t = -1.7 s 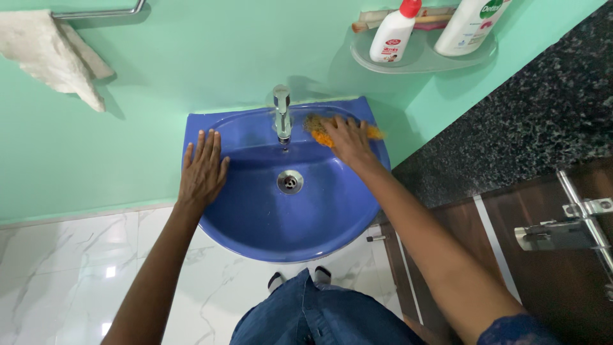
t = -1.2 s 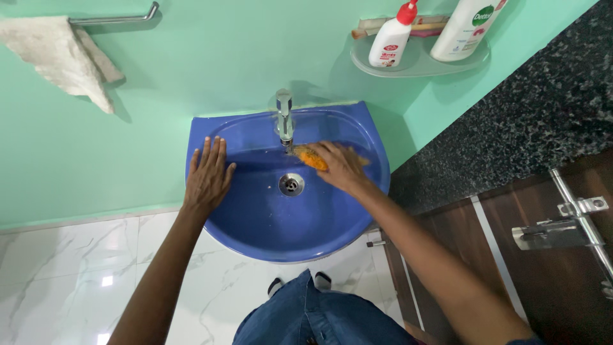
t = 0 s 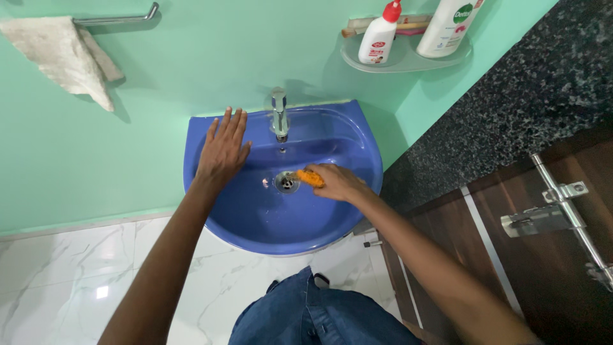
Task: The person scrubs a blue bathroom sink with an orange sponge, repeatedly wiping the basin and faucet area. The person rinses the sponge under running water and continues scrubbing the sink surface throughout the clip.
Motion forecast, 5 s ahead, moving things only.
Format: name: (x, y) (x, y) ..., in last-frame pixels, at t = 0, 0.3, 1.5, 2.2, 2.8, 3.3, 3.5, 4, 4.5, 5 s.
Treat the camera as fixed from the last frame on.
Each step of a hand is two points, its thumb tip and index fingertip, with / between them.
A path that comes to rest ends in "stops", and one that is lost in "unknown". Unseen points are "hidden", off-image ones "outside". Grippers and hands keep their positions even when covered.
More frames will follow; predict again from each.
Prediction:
orange scrubbing sponge: (310, 177) (318, 179) (315, 175) (285, 171) (278, 168) (252, 197) (243, 209) (344, 169) (315, 179) (254, 200)
left hand: (250, 142)/(243, 113) (249, 138)/(253, 108) (275, 111)/(288, 108) (295, 98)/(301, 98) (287, 109)/(287, 110) (249, 120)/(261, 106) (197, 155)/(189, 135) (189, 179)/(175, 169) stops
right hand: (316, 192)/(308, 169) (322, 192)/(315, 168) (315, 188)/(310, 168) (281, 165)/(277, 159) (274, 158)/(269, 155) (251, 201)/(250, 199) (238, 223)/(233, 196) (337, 183)/(329, 177) (307, 187)/(310, 187) (254, 207)/(258, 209)

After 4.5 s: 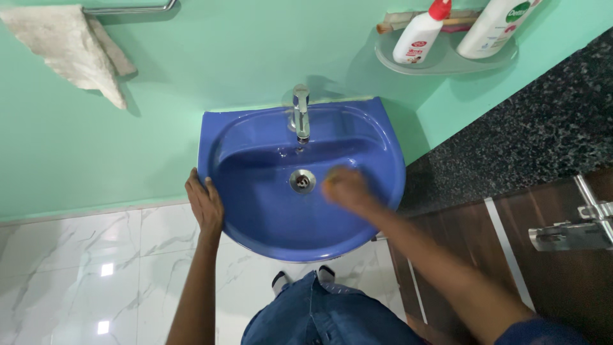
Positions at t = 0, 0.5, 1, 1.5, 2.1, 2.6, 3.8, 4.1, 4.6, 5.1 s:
orange scrubbing sponge: (335, 182) (271, 201) (241, 210) (254, 229) (261, 234) (235, 202) (322, 211) (270, 230) (302, 241) (337, 221)
right hand: (327, 190)/(330, 190) (272, 208)/(275, 209) (241, 227)/(240, 211) (249, 236)/(252, 219) (258, 237)/(256, 221) (254, 217)/(246, 194) (320, 219)/(311, 208) (263, 235)/(264, 223) (280, 239)/(279, 229) (317, 234)/(329, 232)

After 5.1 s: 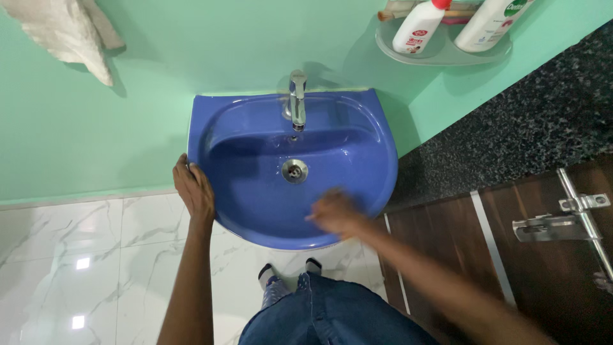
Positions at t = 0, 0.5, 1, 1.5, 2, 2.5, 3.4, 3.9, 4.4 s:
orange scrubbing sponge: (331, 207) (370, 170) (337, 204) (261, 224) (265, 221) (317, 194) (359, 182) (262, 218) (234, 198)
right hand: (312, 220)/(323, 218) (354, 190)/(357, 179) (333, 210)/(339, 208) (260, 236)/(257, 211) (264, 232)/(265, 214) (311, 209)/(310, 200) (353, 189)/(358, 190) (263, 229)/(258, 210) (236, 208)/(230, 183)

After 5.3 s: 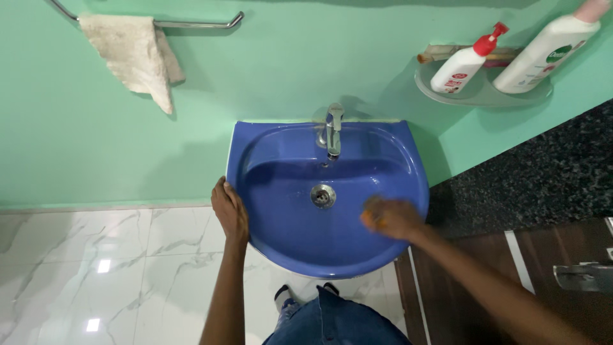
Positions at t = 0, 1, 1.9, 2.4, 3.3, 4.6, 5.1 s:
orange scrubbing sponge: (373, 215) (326, 261) (321, 225) (358, 186) (278, 245) (324, 251) (267, 231)
right hand: (365, 223)/(370, 218) (326, 275)/(320, 250) (316, 231)/(315, 232) (352, 200)/(357, 179) (280, 242)/(273, 227) (319, 254)/(314, 240) (260, 232)/(260, 206)

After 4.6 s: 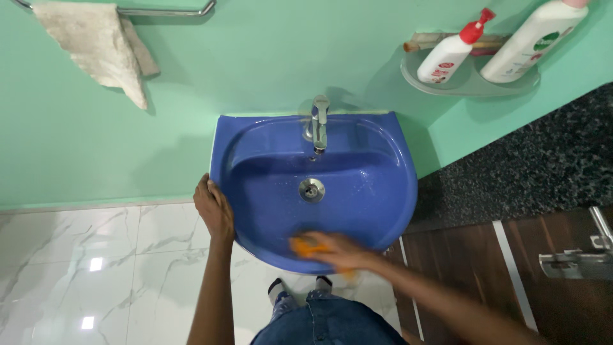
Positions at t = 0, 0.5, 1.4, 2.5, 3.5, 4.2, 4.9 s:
orange scrubbing sponge: (311, 248) (253, 229) (243, 141) (276, 130) (241, 129) (264, 123) (239, 135)
left hand: (210, 181)/(208, 174) (203, 184)/(207, 177) (205, 177)/(206, 171) (212, 162)/(208, 163) (209, 160)/(207, 162) stops
right hand: (306, 251)/(301, 237) (246, 230)/(246, 204) (238, 153)/(241, 129) (268, 144)/(274, 121) (251, 149)/(243, 130) (278, 139)/(269, 120) (251, 145)/(242, 136)

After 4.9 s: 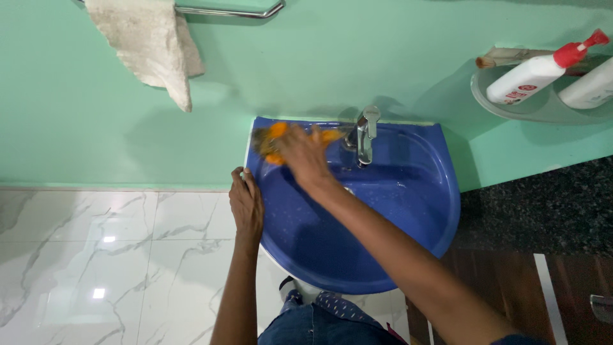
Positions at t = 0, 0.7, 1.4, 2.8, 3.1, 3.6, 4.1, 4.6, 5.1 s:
orange scrubbing sponge: (280, 142) (263, 137) (319, 135) (415, 164) (376, 143) (378, 143) (398, 150) (407, 161) (424, 155)
right hand: (291, 153)/(283, 143) (258, 155)/(256, 130) (302, 147)/(313, 122) (401, 175)/(419, 150) (364, 158)/(374, 128) (374, 155)/(386, 126) (392, 158)/(406, 134) (397, 167)/(410, 146) (409, 164)/(428, 152)

